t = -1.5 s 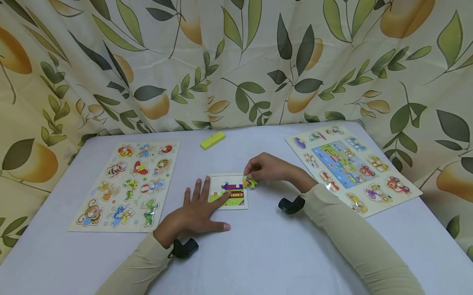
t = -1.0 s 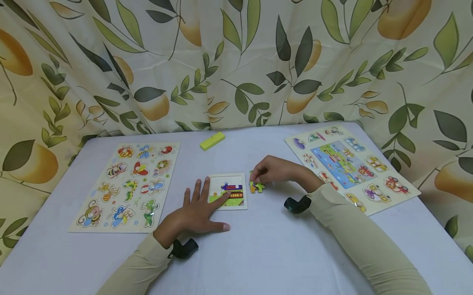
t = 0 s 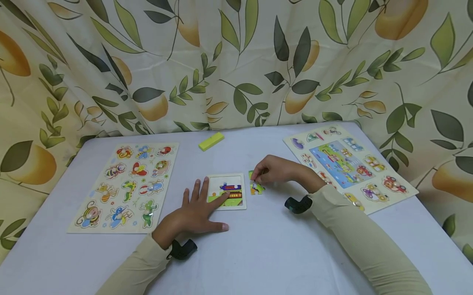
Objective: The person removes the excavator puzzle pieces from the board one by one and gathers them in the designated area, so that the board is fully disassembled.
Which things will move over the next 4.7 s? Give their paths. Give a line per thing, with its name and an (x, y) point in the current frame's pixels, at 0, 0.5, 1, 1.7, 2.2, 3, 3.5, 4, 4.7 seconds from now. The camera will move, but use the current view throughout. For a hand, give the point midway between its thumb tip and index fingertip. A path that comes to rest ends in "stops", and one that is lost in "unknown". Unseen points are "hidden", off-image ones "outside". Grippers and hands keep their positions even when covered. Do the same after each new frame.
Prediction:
purple and red puzzle piece: (225, 188) (225, 188) (225, 188) (225, 188) (225, 188) (225, 187) (224, 186) (223, 187) (233, 178)
right hand: (264, 181) (256, 173) (246, 174) (235, 178) (232, 180) (231, 180) (227, 180) (229, 183) (239, 172)

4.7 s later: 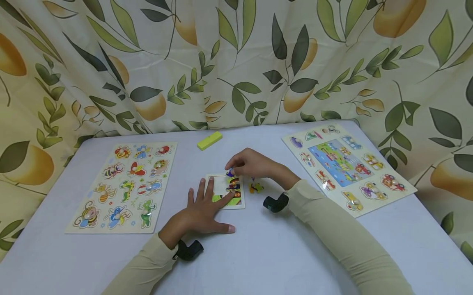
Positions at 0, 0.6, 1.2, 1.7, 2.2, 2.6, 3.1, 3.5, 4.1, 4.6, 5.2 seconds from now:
purple and red puzzle piece: (231, 178) (249, 182) (262, 186) (267, 187) stops
right hand: (238, 171) (254, 175) (270, 179) (275, 180) (276, 179) (276, 178) (276, 177) (274, 176) (259, 173) (246, 175) (237, 179)

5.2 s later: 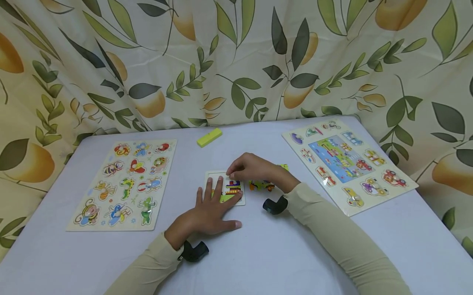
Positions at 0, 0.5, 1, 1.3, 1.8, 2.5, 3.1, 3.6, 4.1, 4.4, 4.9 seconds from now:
puzzle piece with excavator track: (234, 187) (234, 187) (234, 187) (234, 187) (233, 186) (232, 186) (239, 181) (254, 178) (265, 178) (272, 180) (280, 182)
right hand: (237, 176) (238, 180) (237, 180) (237, 181) (237, 182) (237, 180) (244, 174) (259, 172) (271, 172) (277, 172) (286, 175)

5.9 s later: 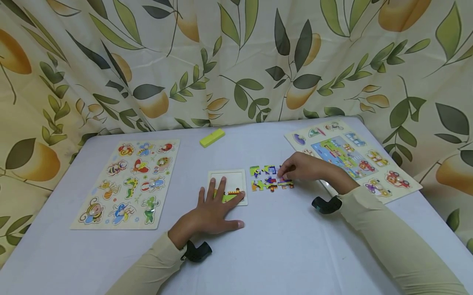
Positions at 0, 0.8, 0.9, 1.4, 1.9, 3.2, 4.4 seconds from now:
right hand: (290, 177) (282, 170) (278, 169) (265, 170) (246, 174) (223, 187) (221, 188)

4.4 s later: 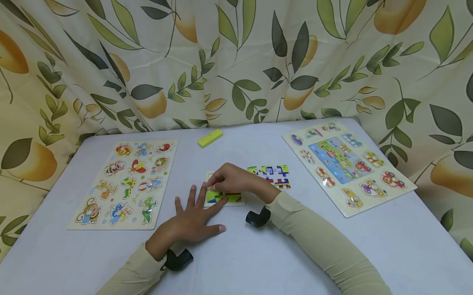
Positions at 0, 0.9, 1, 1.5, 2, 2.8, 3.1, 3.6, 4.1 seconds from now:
green and blue corner puzzle piece: (212, 197) (215, 192) (217, 191) (228, 189) (240, 188) (253, 194) (255, 197) stops
right hand: (219, 188) (221, 185) (223, 184) (235, 182) (246, 181) (261, 188) (263, 191) stops

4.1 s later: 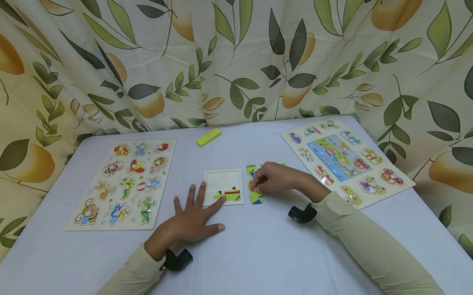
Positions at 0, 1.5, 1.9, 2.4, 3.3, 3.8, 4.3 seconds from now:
right hand: (263, 190) (249, 179) (242, 180) (234, 186) (228, 186) stops

